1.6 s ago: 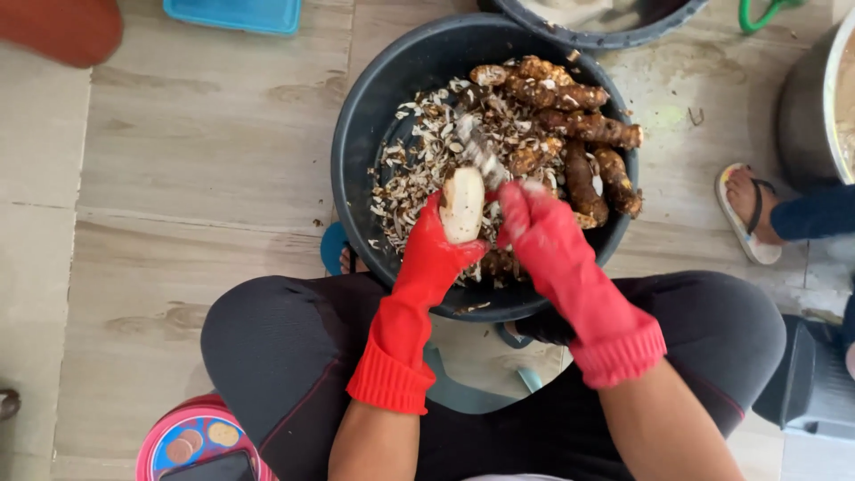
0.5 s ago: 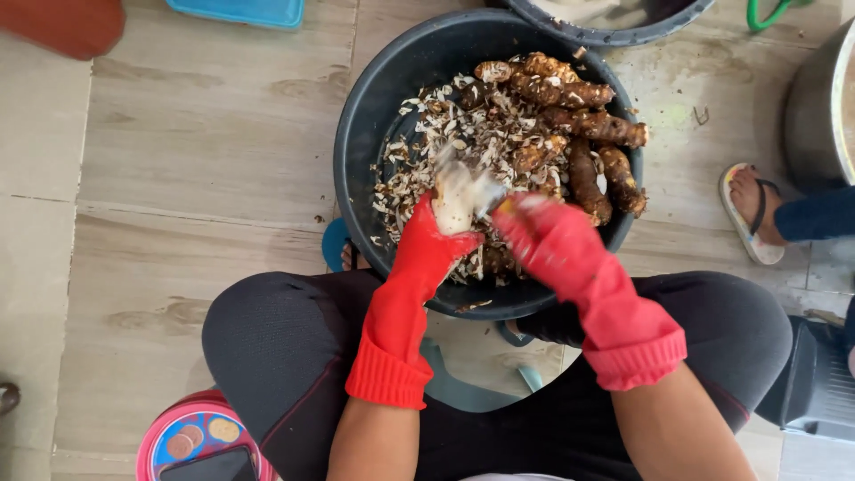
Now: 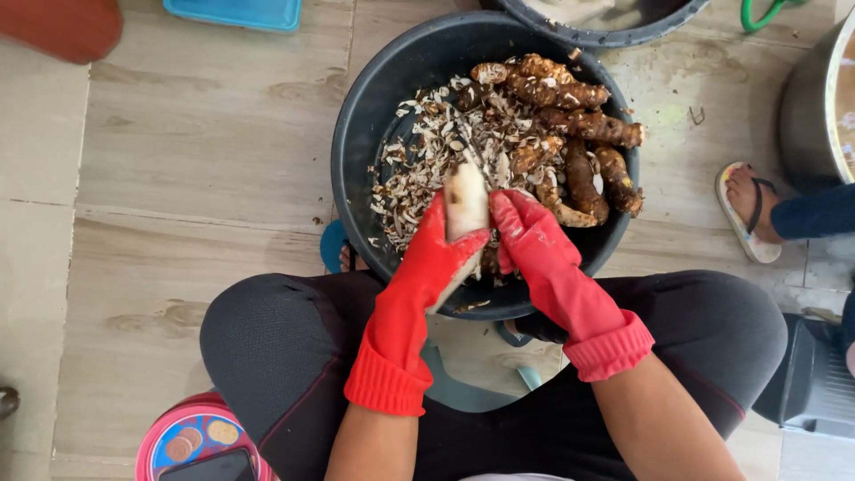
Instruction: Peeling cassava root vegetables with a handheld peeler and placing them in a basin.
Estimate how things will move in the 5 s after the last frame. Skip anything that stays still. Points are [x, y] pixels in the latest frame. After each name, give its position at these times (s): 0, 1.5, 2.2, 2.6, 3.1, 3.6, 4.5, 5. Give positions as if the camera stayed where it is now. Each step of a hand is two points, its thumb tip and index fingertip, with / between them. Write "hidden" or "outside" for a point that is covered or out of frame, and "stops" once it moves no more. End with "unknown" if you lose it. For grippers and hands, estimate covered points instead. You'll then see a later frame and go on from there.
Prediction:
long white peeled cassava root: [465, 224] [459, 244] [448, 240] [464, 250] [461, 248] [459, 241] [439, 234] [441, 236]
metal peeler with yellow handle: [484, 174] [497, 160] [471, 201] [507, 148] [499, 150] [485, 154] [464, 208] [470, 196]
left hand: [497, 236]/[456, 188] [495, 268]/[462, 210] [486, 249]/[452, 196] [494, 267]/[458, 198] [492, 266]/[447, 199] [480, 255]/[445, 198] [470, 234]/[438, 191] [472, 235]/[447, 194]
right hand: [491, 195]/[485, 200] [501, 193]/[510, 187] [483, 227]/[484, 203] [503, 192]/[510, 178] [512, 186]/[517, 182] [495, 199]/[505, 185] [477, 229]/[479, 207] [482, 221]/[483, 203]

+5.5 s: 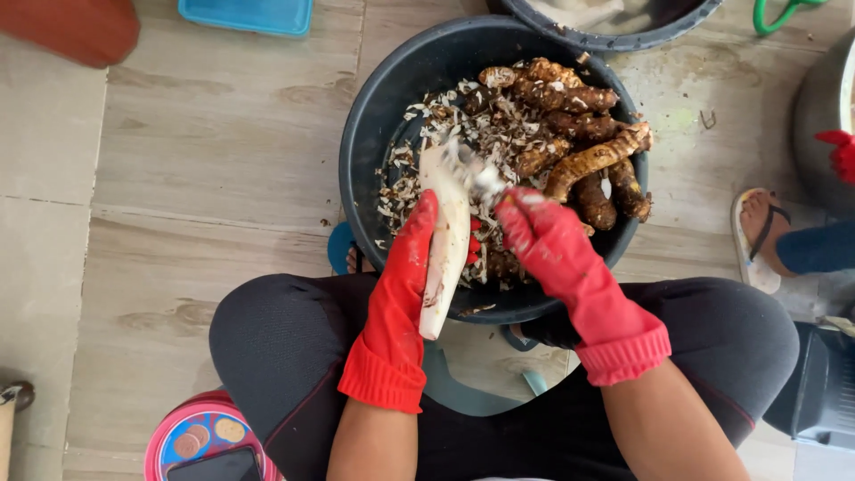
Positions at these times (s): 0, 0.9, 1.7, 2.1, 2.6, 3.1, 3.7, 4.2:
long white peeled cassava root: [448, 240] [445, 242] [480, 254] [477, 246] [475, 247] [469, 244] [447, 237] [454, 235]
metal peeler with yellow handle: [486, 180] [469, 210] [513, 183] [509, 169] [505, 189] [499, 186] [471, 220] [507, 173]
left hand: [436, 198]/[454, 193] [434, 203]/[478, 216] [484, 232]/[482, 213] [501, 261]/[489, 209] [502, 283]/[491, 222] [491, 279]/[481, 216] [456, 243]/[462, 219] [451, 218]/[472, 213]
right hand: [495, 206]/[487, 208] [490, 228]/[486, 206] [508, 202]/[520, 189] [514, 193]/[512, 186] [513, 204]/[517, 199] [507, 203]/[512, 199] [495, 240]/[494, 215] [511, 199]/[511, 185]

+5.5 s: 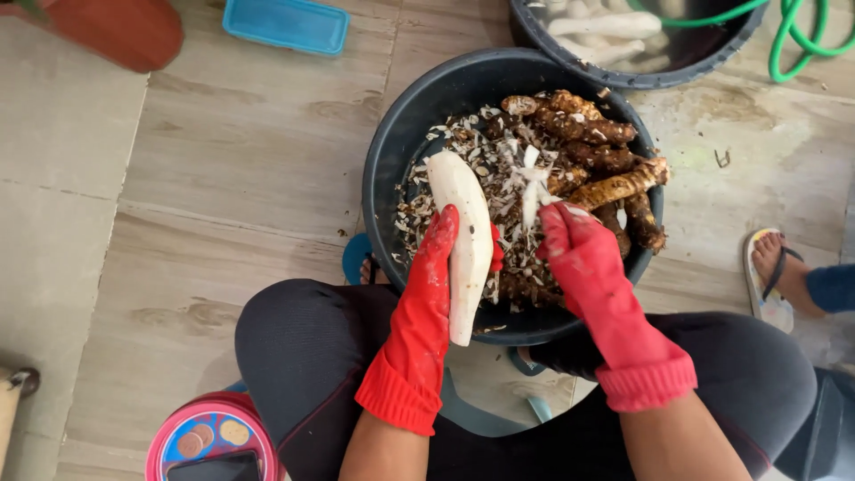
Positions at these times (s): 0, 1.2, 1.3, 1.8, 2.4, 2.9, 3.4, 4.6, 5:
long white peeled cassava root: [470, 246] [483, 265] [477, 266] [482, 260] [459, 265] [450, 256] [456, 258] [454, 260] [479, 274]
metal peeler with yellow handle: [536, 191] [516, 216] [501, 233] [544, 195] [478, 252] [471, 265] [511, 216] [479, 252] [521, 195]
left hand: [445, 206]/[488, 214] [452, 200]/[495, 213] [447, 187]/[491, 203] [456, 211]/[492, 226] [448, 230]/[437, 227] [411, 205]/[458, 211] [407, 199]/[472, 215] [438, 202]/[501, 234] [462, 209]/[509, 241]
right hand: [547, 215]/[543, 218] [525, 238]/[520, 228] [516, 251]/[513, 235] [547, 216]/[545, 215] [501, 270]/[498, 250] [496, 280]/[495, 254] [521, 242]/[519, 229] [505, 270]/[503, 277] [531, 217]/[524, 222]

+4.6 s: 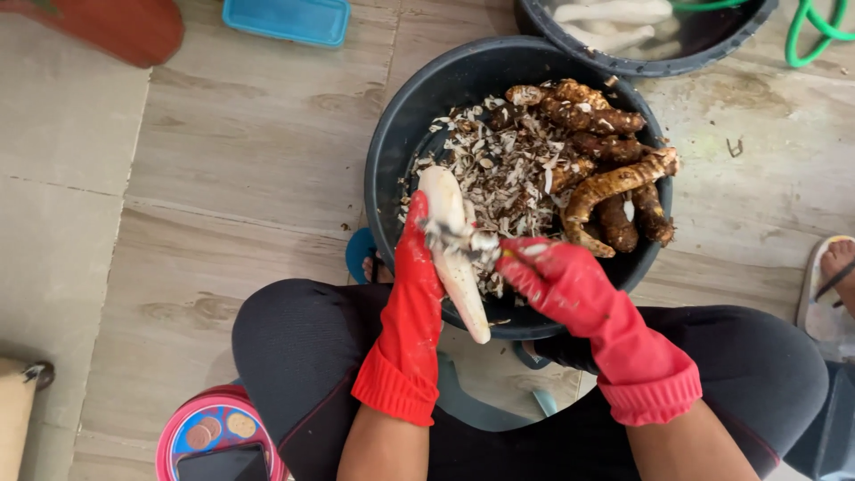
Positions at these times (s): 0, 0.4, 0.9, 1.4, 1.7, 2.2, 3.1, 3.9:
long white peeled cassava root: [453, 254] [517, 269] [536, 266] [488, 259] [510, 264] [505, 256] [509, 253] [518, 246]
metal peeler with yellow handle: [478, 246] [521, 187] [513, 201] [479, 243] [487, 218] [498, 208] [535, 181] [508, 189]
left hand: [435, 196]/[500, 227] [460, 202]/[509, 234] [473, 225]/[478, 195] [434, 205]/[489, 216] [432, 205]/[482, 207] [418, 198]/[483, 234] [442, 217]/[483, 222] [426, 201]/[484, 234]
right hand: [505, 264]/[503, 270] [531, 208]/[524, 214] [531, 221]/[530, 210] [502, 262]/[494, 253] [508, 243]/[505, 242] [511, 223]/[510, 223] [545, 199]/[541, 206] [518, 216]/[517, 215]

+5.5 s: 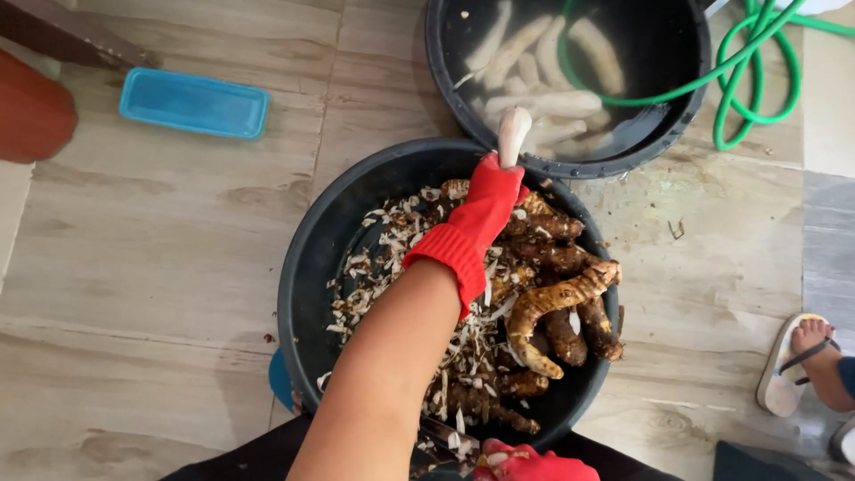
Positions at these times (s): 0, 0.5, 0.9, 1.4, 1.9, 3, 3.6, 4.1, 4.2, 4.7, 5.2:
long white peeled cassava root: [510, 144] [487, 128] stops
metal peeler with yellow handle: hidden hidden [462, 453] [465, 464] [491, 386] [411, 355] [419, 354] [419, 357] [418, 357] [422, 352] [443, 348]
short tapered brown cassava root: [509, 281] [509, 281] [509, 281] [505, 280] [441, 292] [388, 342] [394, 338] [397, 338] [399, 338] [395, 343] [371, 339]
left hand: [520, 168]/[506, 159] [410, 247]/[393, 236] [403, 293]/[389, 267] [470, 311]/[481, 300] [449, 342]/[430, 288] [404, 387]/[385, 342] [393, 389]/[377, 336] [405, 393]/[389, 331] [404, 394]/[389, 336] [389, 394]/[378, 342] [398, 387]/[356, 321]

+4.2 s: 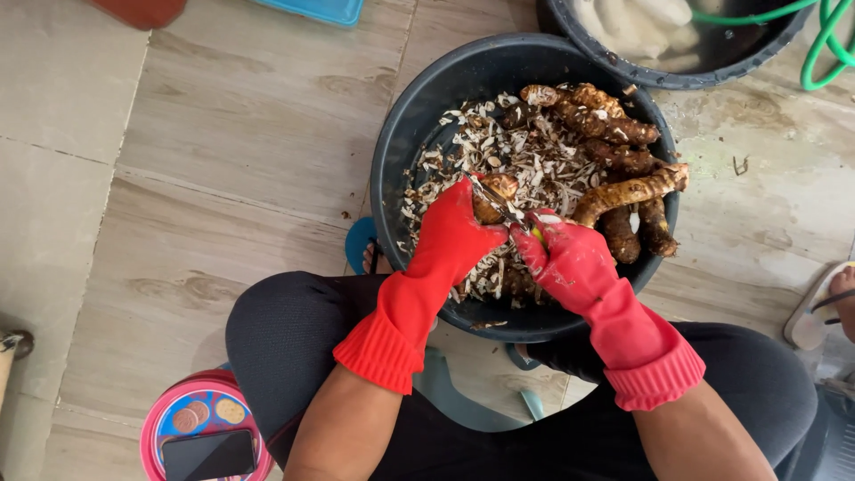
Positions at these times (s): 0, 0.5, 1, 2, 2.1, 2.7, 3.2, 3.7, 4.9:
metal peeler with yellow handle: [512, 212] [511, 213] [535, 206] [517, 196] [516, 193] [514, 187] [517, 190] [503, 192] [457, 236]
short tapered brown cassava root: [493, 198] [486, 203] [486, 173] [478, 195] [477, 192] [472, 183] [469, 184] [458, 188] [447, 186]
left hand: [506, 230]/[490, 189] [488, 233]/[479, 193] [528, 191]/[488, 143] [520, 223]/[480, 186] [512, 219]/[477, 182] [496, 220]/[470, 179] [494, 233]/[469, 180] [475, 232]/[456, 183] [430, 163]/[459, 167]
right hand: [518, 236]/[534, 245] [513, 239]/[528, 248] [535, 212]/[514, 239] [525, 226]/[537, 205] [530, 219]/[538, 202] [508, 214]/[517, 221] [525, 206]/[517, 230] [501, 210]/[500, 210] [478, 256]/[481, 233]

